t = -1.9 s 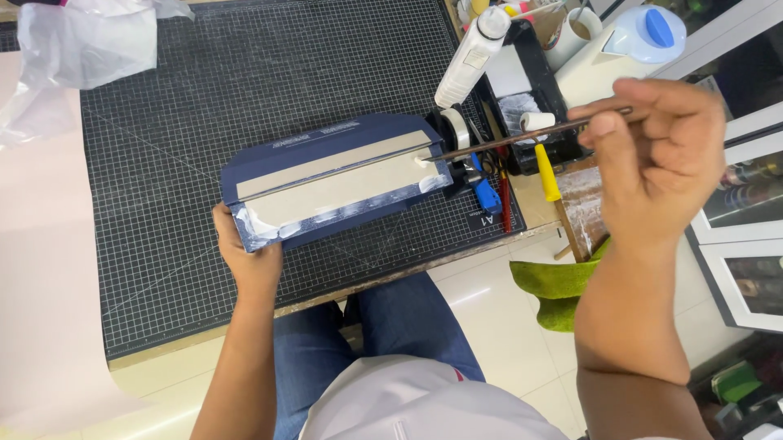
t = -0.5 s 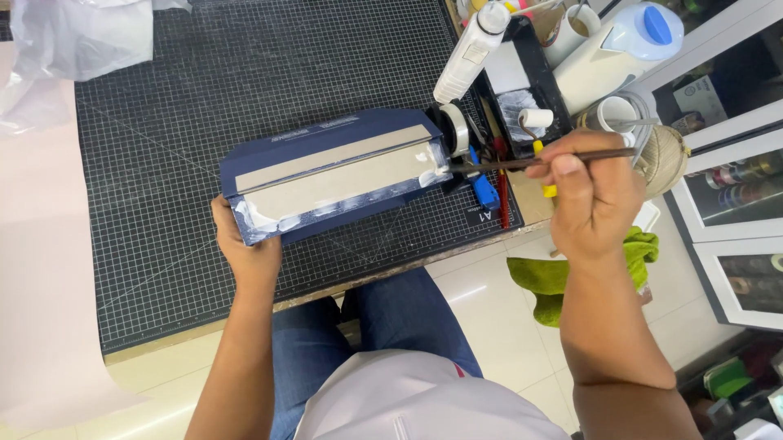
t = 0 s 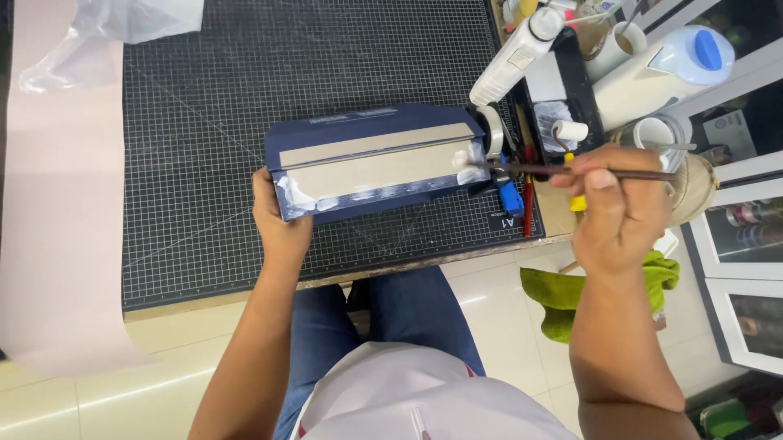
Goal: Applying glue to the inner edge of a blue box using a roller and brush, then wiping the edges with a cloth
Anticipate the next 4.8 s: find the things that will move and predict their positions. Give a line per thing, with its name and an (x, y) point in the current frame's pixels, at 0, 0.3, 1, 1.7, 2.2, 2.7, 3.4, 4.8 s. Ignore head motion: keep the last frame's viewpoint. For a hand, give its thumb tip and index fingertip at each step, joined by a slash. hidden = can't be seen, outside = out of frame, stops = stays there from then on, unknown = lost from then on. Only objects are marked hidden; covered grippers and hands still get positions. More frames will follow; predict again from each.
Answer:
long brown-handled glue brush: (573, 170) (577, 170) (373, 185) (504, 145) (428, 140) (427, 148) (568, 134) (569, 187)
right hand: (606, 168)/(586, 163) (610, 165)/(594, 160) (418, 186)/(397, 188) (550, 139)/(534, 136) (479, 116)/(483, 123) (485, 126)/(480, 136) (612, 112)/(612, 119) (592, 205)/(577, 198)

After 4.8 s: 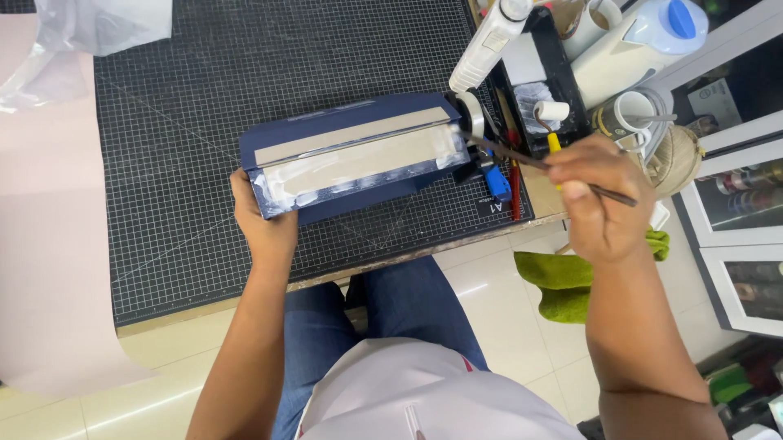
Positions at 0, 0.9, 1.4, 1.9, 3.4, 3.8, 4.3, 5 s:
long brown-handled glue brush: (546, 167) (538, 157) (544, 156) (562, 179) (580, 194) (380, 203) (332, 208) (324, 206)
right hand: (569, 183)/(555, 178) (573, 169)/(559, 165) (578, 165)/(559, 164) (589, 180)/(574, 176) (606, 200)/(594, 196) (422, 217)/(401, 203) (364, 221)/(339, 218) (359, 213)/(336, 216)

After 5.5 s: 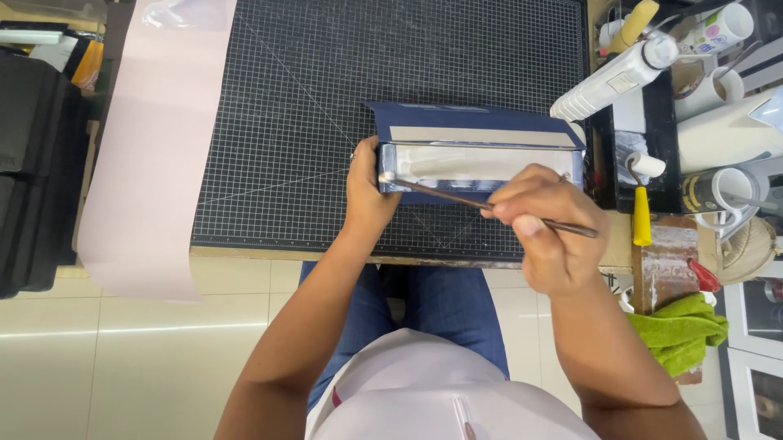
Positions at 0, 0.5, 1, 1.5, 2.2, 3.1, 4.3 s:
long brown-handled glue brush: (489, 207) (505, 197) (510, 217) (515, 201) (534, 194) (556, 198) (550, 192)
right hand: (524, 210)/(496, 207) (540, 214)/(512, 212) (542, 213)/(513, 213) (550, 208)/(523, 204) (573, 206)/(552, 201) (598, 203)/(566, 207) (584, 194)/(564, 196)

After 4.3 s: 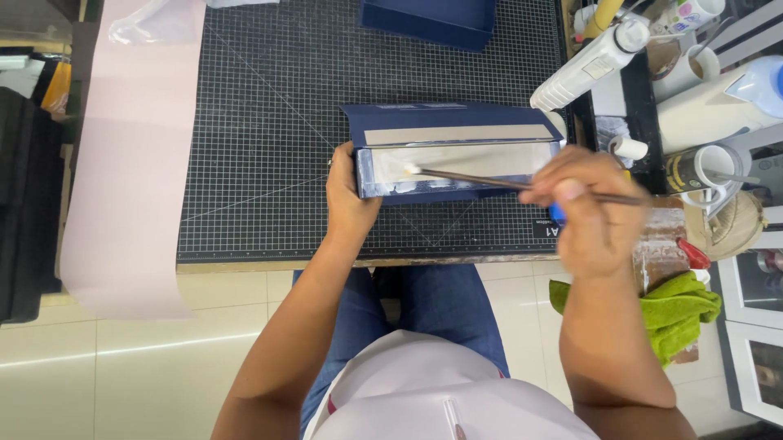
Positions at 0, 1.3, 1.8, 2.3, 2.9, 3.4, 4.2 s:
long brown-handled glue brush: (527, 186) (614, 159) (550, 172) (579, 171) (510, 189) (502, 193) (483, 192)
right hand: (560, 186)/(541, 189) (650, 152)/(624, 162) (590, 165)/(566, 170) (624, 155)/(603, 160) (558, 181)/(532, 188) (549, 186)/(518, 194) (522, 185)/(495, 196)

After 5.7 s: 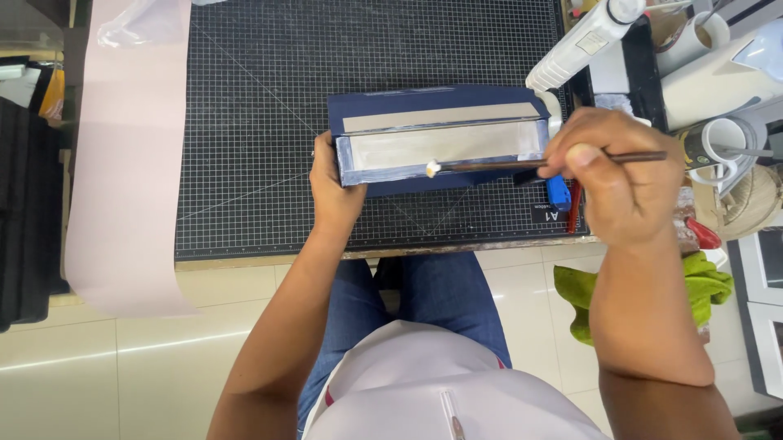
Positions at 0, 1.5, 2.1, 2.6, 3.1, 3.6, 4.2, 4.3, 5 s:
long brown-handled glue brush: (547, 163) (524, 174) (594, 166) (643, 164) (696, 162) (668, 162) (620, 162) (650, 163) (607, 161)
right hand: (579, 150)/(560, 156) (576, 173)/(550, 177) (638, 157)/(616, 166) (687, 152)/(666, 160) (730, 151)/(705, 154) (706, 148)/(683, 158) (682, 155)/(658, 164) (699, 154)/(674, 162) (659, 156)/(633, 163)

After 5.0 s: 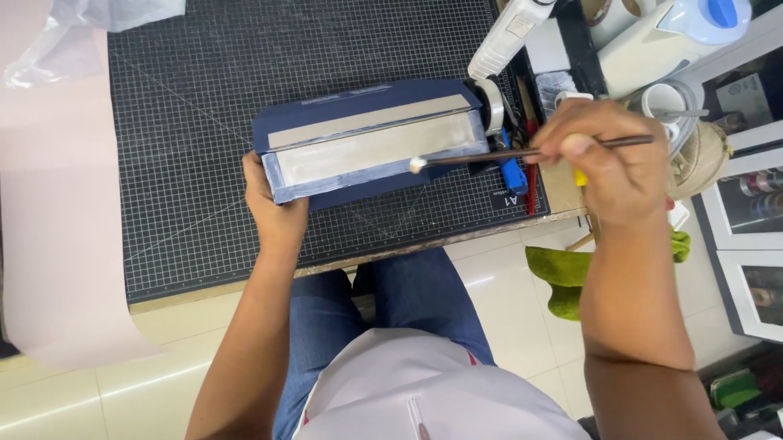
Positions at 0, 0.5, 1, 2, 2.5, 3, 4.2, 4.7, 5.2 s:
long brown-handled glue brush: (532, 152) (552, 134) (603, 118) (541, 114) (423, 142) (382, 154) (484, 138) (554, 129) (563, 113)
right hand: (578, 142)/(557, 150) (593, 122)/(575, 133) (630, 98)/(614, 108) (590, 96)/(573, 102) (474, 133)/(456, 142) (431, 137)/(416, 149) (488, 122)/(475, 134) (564, 113)/(547, 122) (588, 98)/(573, 104)

